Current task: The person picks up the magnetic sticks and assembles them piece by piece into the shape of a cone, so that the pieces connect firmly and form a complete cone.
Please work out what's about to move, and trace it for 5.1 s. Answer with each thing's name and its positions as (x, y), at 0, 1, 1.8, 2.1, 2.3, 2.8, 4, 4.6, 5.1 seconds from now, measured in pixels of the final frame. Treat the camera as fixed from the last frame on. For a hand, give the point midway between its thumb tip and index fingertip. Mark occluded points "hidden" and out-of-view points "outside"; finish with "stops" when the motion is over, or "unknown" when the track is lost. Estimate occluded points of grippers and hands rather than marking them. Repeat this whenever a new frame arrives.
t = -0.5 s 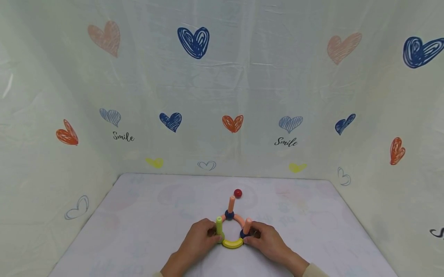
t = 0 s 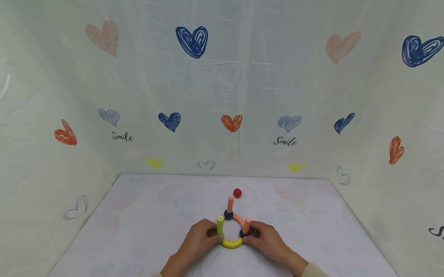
red magnetic ball: (237, 192) (237, 192) (237, 192) (237, 193) (238, 193) (238, 192) (232, 193) (232, 194) (230, 200)
right hand: (241, 238) (247, 222) (236, 193) (234, 195) (235, 196) (235, 194) (229, 195) (229, 197) (228, 203)

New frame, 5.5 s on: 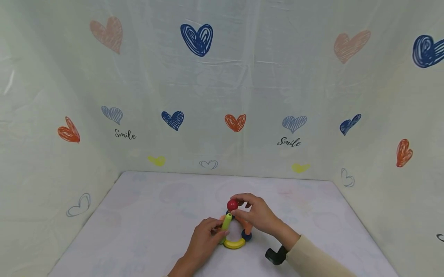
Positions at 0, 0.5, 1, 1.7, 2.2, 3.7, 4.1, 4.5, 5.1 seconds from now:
peach straight magnetic stick: (248, 229) (248, 229) (248, 229) (248, 229) (248, 229) (243, 223) stops
left hand: (225, 231) (226, 229) (225, 230) (225, 230) (225, 212) unknown
right hand: (228, 208) (227, 211) (228, 211) (231, 209) (249, 213) (238, 223) (237, 223) (237, 225) (244, 238)

